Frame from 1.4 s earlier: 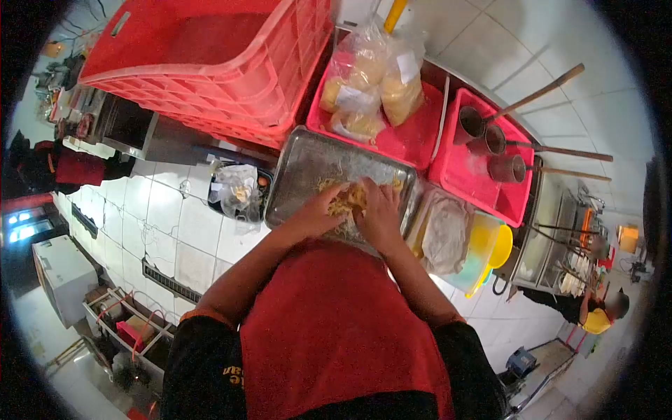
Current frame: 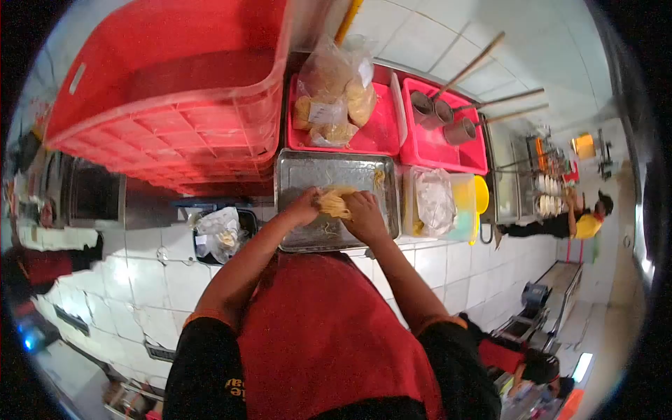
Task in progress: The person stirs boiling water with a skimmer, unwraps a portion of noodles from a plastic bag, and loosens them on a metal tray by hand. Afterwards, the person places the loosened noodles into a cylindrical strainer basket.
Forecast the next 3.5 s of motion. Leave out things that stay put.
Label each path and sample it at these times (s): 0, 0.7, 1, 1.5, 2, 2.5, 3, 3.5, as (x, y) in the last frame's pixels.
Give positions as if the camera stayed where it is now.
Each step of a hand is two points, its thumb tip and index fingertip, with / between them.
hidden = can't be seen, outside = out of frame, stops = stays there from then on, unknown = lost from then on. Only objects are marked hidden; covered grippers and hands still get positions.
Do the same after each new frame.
bundle of yellow noodles: (335, 204) (336, 213) (344, 208) (338, 211) (333, 217) (325, 219) (458, 165) (473, 124)
left hand: (326, 211)/(327, 197) (340, 189)/(343, 182) (332, 183)/(339, 187) (330, 189)/(336, 195) (329, 202)/(325, 193) (316, 196)/(316, 198) (297, 192)/(291, 190) (317, 213)/(310, 213)
right hand: (346, 214)/(347, 195) (343, 214)/(350, 193) (348, 216)/(358, 192) (346, 221)/(350, 201) (330, 226)/(344, 196) (331, 225)/(336, 203) (459, 159)/(453, 151) (472, 118)/(470, 115)

